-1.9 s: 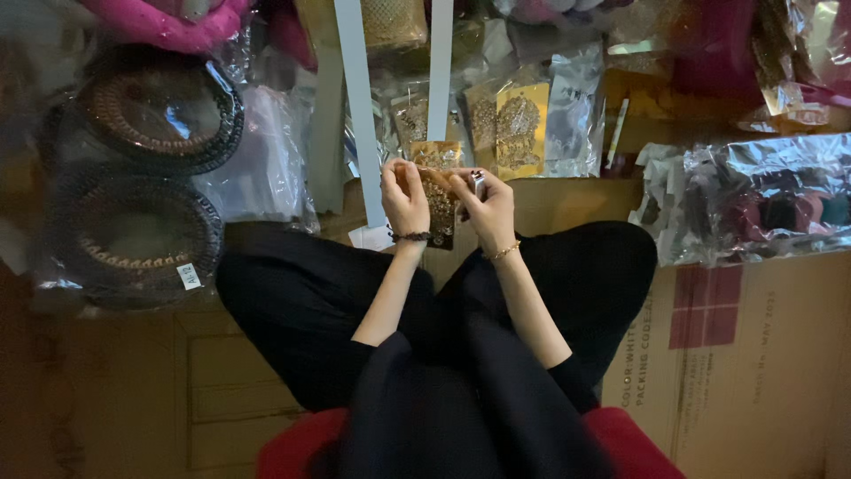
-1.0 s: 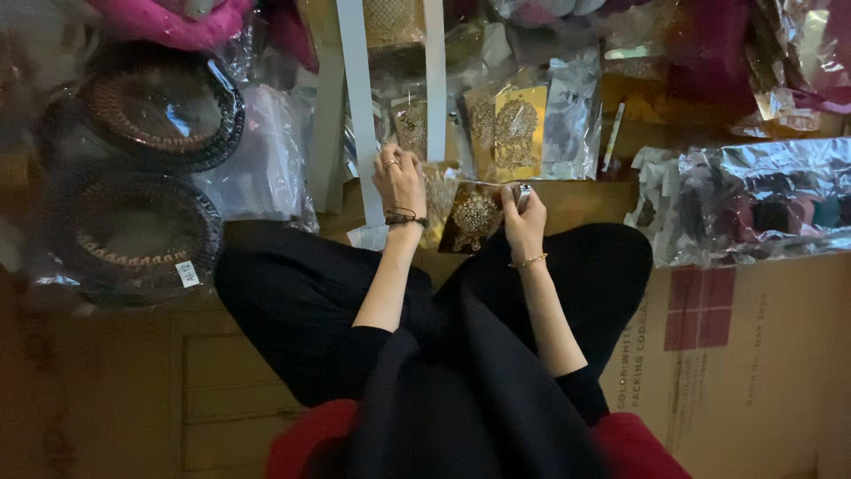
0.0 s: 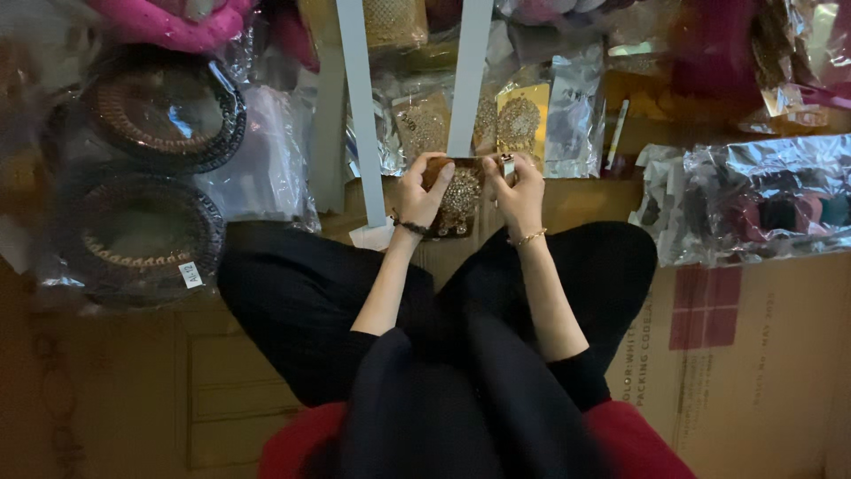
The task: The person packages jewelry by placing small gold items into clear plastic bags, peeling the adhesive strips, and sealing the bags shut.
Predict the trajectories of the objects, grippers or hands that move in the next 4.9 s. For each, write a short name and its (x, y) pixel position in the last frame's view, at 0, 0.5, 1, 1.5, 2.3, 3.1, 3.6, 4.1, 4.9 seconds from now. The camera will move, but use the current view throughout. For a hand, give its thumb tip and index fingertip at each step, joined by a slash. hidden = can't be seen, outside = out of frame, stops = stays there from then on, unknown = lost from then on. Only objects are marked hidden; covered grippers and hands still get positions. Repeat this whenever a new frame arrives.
small metal stapler: (507, 169) (506, 167) (530, 132) (492, 128) (489, 138) (549, 150) (553, 177) (593, 210) (529, 225)
white hanging display strip: (469, 80) (465, 79) (469, 78) (476, 75) (484, 76) (480, 80) (458, 75) (431, 70) (423, 67)
bagged jewelry on gold card: (455, 197) (455, 195) (458, 195) (454, 200) (461, 200) (459, 183) (462, 175) (455, 170) (433, 157)
bagged jewelry on gold card: (520, 125) (520, 125) (520, 125) (520, 125) (520, 125) (520, 125) (520, 125) (549, 168) (469, 181)
left hand: (453, 163)/(450, 157) (451, 160)/(450, 165) (450, 161)/(447, 167) (452, 165)/(449, 168) (472, 178)/(460, 158) (459, 165)/(445, 147) (454, 165)/(433, 137) (452, 164)/(423, 129) (438, 169)/(441, 162)
right hand: (489, 162)/(499, 173) (482, 156)/(492, 173) (571, 102)/(523, 116) (454, 142)/(476, 148) (453, 145)/(478, 157) (543, 121)/(531, 129) (528, 169)/(547, 176) (553, 197)/(571, 207) (490, 227)/(516, 242)

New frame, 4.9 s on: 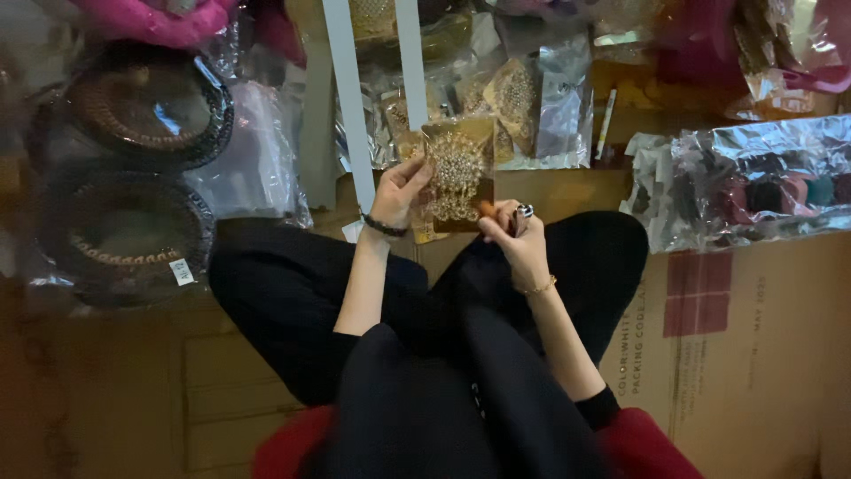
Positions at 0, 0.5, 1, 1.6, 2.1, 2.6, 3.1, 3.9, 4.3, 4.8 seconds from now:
small metal stapler: (520, 217) (534, 199) (510, 211) (513, 198) (507, 188) (501, 184) (493, 159) (491, 151) (494, 140) (491, 132)
white hanging display strip: (411, 64) (411, 64) (411, 64) (411, 64) (411, 64) (411, 64) (411, 64) (457, 65) (440, 51) (428, 49)
bagged jewelry on gold card: (457, 173) (471, 189) (447, 196) (447, 206) (446, 207) (446, 204) (445, 185) (444, 174) stops
left hand: (429, 164)/(431, 157) (452, 188)/(452, 172) (437, 161)/(438, 127) (454, 180)/(451, 164) (451, 182)/(440, 184) (455, 176)/(452, 176) (437, 153)/(418, 162) (428, 135)/(432, 138) (431, 136)/(429, 140) (418, 135)/(415, 154)
right hand: (481, 220)/(507, 234) (495, 186)/(501, 177) (479, 201)/(477, 187) (474, 189)/(478, 168) (474, 191)/(475, 184) (472, 180)/(475, 181) (461, 156)/(470, 165) (462, 147)/(470, 157) (458, 138)/(464, 144) (459, 132)/(462, 139)

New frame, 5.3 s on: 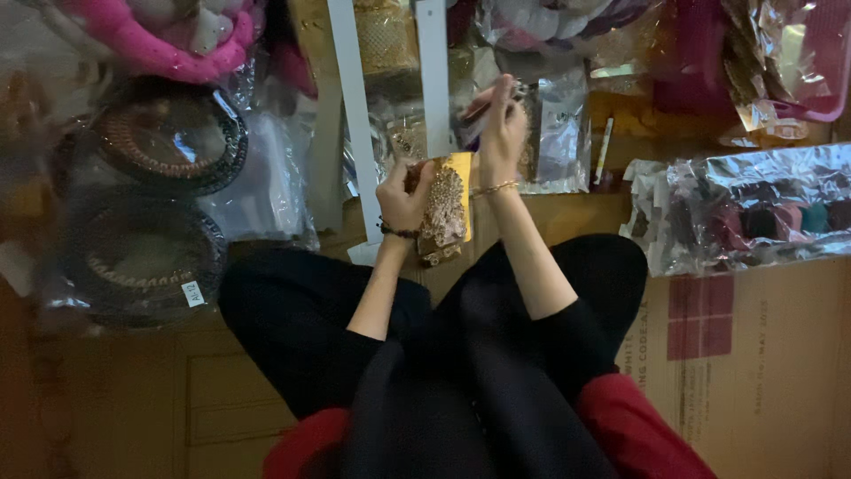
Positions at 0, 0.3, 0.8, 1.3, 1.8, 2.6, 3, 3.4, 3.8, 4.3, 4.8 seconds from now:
small metal stapler: (479, 117) (466, 108) (470, 104) (518, 127) (501, 201) (485, 209) (503, 198) (513, 191) (549, 229) (569, 248) (509, 223)
white hanging display strip: (435, 80) (441, 82) (448, 81) (413, 77) (356, 68) (353, 68) (356, 70) (361, 66) (381, 63) (402, 61) (403, 62)
bagged jewelry on gold card: (445, 198) (443, 202) (445, 206) (437, 188) (405, 168) (404, 169) (404, 167) (409, 169) (418, 169) (427, 166) (417, 143)
bagged jewelry on gold card: (482, 144) (482, 144) (482, 144) (482, 144) (482, 144) (484, 160) (483, 162) (484, 161) (504, 208) (510, 215) (447, 202)
left hand: (431, 168)/(425, 174) (433, 166)/(431, 165) (437, 172)/(425, 183) (414, 152)/(408, 158) (385, 145)/(368, 150) (385, 147)/(367, 149) (387, 147)/(369, 148) (393, 147)/(373, 144) (397, 142)/(375, 135) (424, 159)/(410, 127) (426, 162)/(439, 161)
right hand: (506, 84)/(470, 103) (463, 97)/(452, 109) (470, 95)/(457, 117) (503, 111)/(505, 109) (497, 202)/(501, 189) (476, 206)/(486, 189) (483, 197)/(518, 175) (498, 197)/(507, 190) (530, 221)/(538, 235) (543, 249)/(545, 246) (481, 218)/(481, 201)

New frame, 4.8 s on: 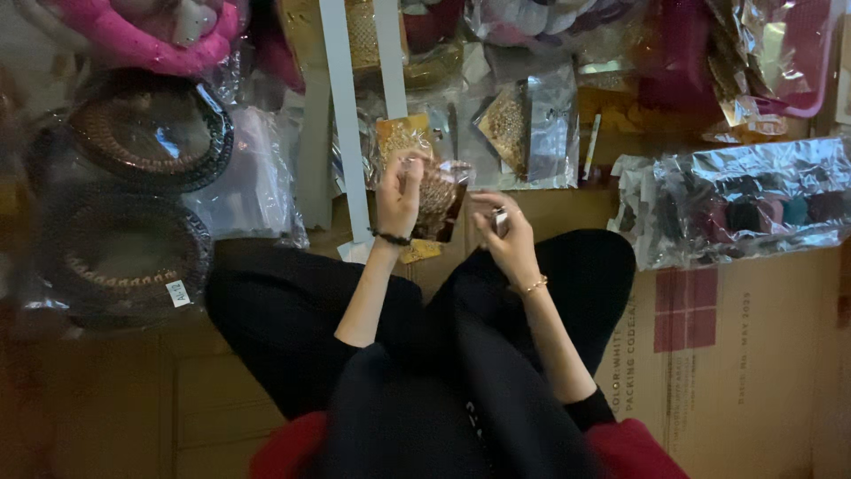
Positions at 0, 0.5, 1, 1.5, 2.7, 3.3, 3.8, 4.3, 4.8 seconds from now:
small metal stapler: (499, 221) (483, 211) (491, 196) (489, 180) (484, 173) (486, 152) (480, 114) (465, 115) (464, 114)
white hanging display strip: (391, 59) (391, 59) (391, 59) (391, 59) (436, 110) (445, 93) stops
bagged jewelry on gold card: (437, 201) (433, 207) (438, 202) (436, 195) (425, 199) (428, 182) (434, 181) stops
left hand: (416, 160)/(429, 160) (410, 159)/(415, 190) (425, 166)/(425, 176) (424, 168)/(417, 181) (423, 141)/(432, 142) (418, 141)/(424, 144) (424, 153)/(423, 146) stops
right hand: (471, 217)/(471, 199) (451, 205)/(450, 179) (460, 198)/(463, 181) (455, 182)/(458, 172) (452, 175)/(459, 179) (457, 147)/(459, 145) (518, 76)/(476, 110) (489, 93)/(467, 104) (490, 89)/(467, 95)

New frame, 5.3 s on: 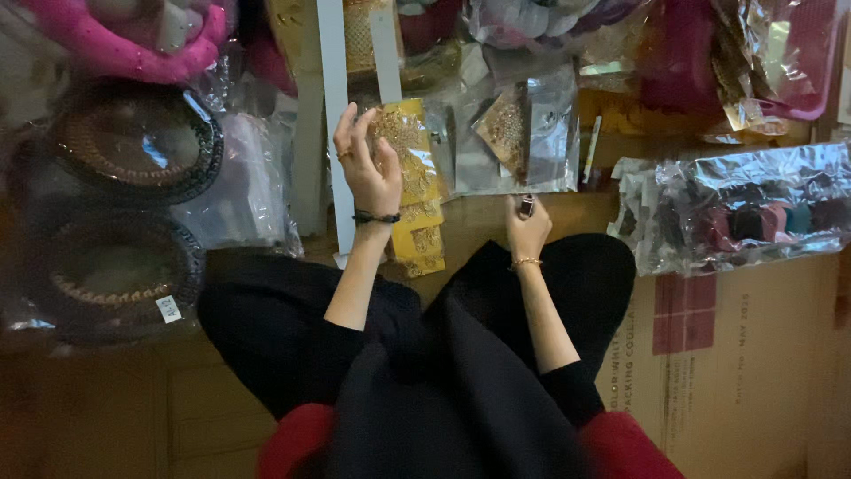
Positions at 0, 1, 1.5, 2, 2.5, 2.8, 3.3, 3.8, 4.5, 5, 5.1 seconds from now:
small metal stapler: (527, 208) (480, 237) (453, 254) (480, 215) (489, 207) (494, 206) (482, 227) (475, 232) (467, 213) (476, 193) (476, 187)
bagged jewelry on gold card: (503, 130) (496, 165) (451, 228) (430, 230) (429, 235) (432, 227) (419, 226) (419, 215) (411, 218) (416, 224) (422, 221)
left hand: (380, 139)/(374, 113) (413, 218)/(408, 154) (470, 210)/(447, 193) (432, 178)/(440, 193) (422, 178)/(429, 181) (398, 171)/(411, 170) (368, 168)/(398, 186) (410, 189)/(402, 196) (429, 183)/(401, 192) (441, 183)/(409, 188) (424, 174)/(411, 186)
right hand: (507, 196)/(518, 206) (482, 205)/(496, 196) (440, 265)/(455, 254) (453, 210)/(451, 187) (452, 212)/(453, 200) (458, 201)/(457, 177) (438, 221)/(444, 213) (442, 222)/(445, 222) (449, 207)/(452, 206) (444, 191)/(448, 185) (451, 188)/(453, 184)

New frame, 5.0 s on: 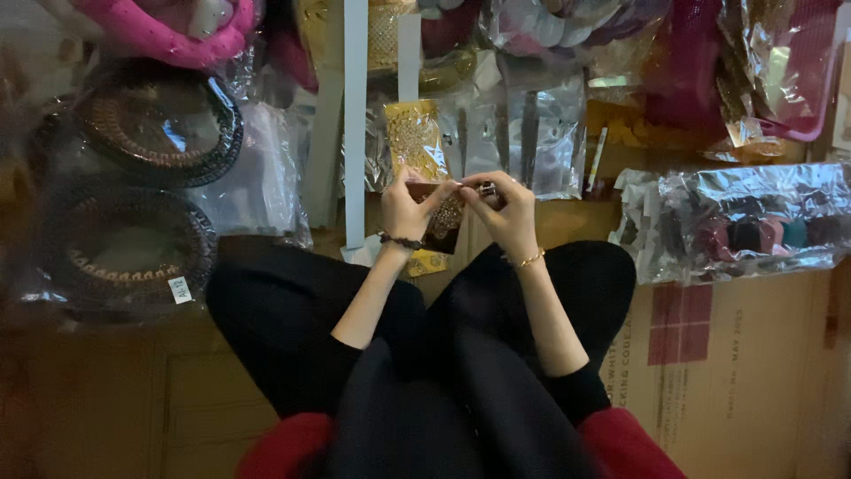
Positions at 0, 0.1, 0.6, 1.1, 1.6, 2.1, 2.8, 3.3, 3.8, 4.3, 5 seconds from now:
small metal stapler: (489, 193) (489, 188) (493, 184) (483, 172) (495, 158) (481, 110) (508, 62) (469, 59) (467, 75) (507, 196) (485, 206)
white hanging display strip: (408, 60) (408, 60) (408, 60) (408, 60) (408, 60) (434, 81) (433, 83) (441, 92) (445, 92) (371, 77) (373, 77)
bagged jewelry on gold card: (437, 216) (441, 214) (448, 208) (442, 197) (452, 191) (436, 148) (437, 156) (433, 163) (438, 164) (405, 150) (407, 152)
left hand: (454, 182)/(422, 186) (438, 174)/(424, 185) (432, 172)/(428, 185) (423, 159)/(420, 171) (402, 123)/(390, 91) (421, 117)/(423, 106) (419, 123)/(415, 123) (427, 128)/(423, 130) (429, 133)/(427, 129) (364, 107)/(369, 114) (368, 108)/(369, 112)
right hand: (459, 189)/(463, 184) (464, 187)/(467, 184) (472, 179)/(478, 189) (459, 167)/(478, 185) (474, 156)/(477, 161) (457, 103)/(457, 108) (510, 34)/(481, 59) (462, 43)/(459, 54) (485, 51)/(472, 57) (491, 181)/(503, 203) (477, 198)/(487, 169)

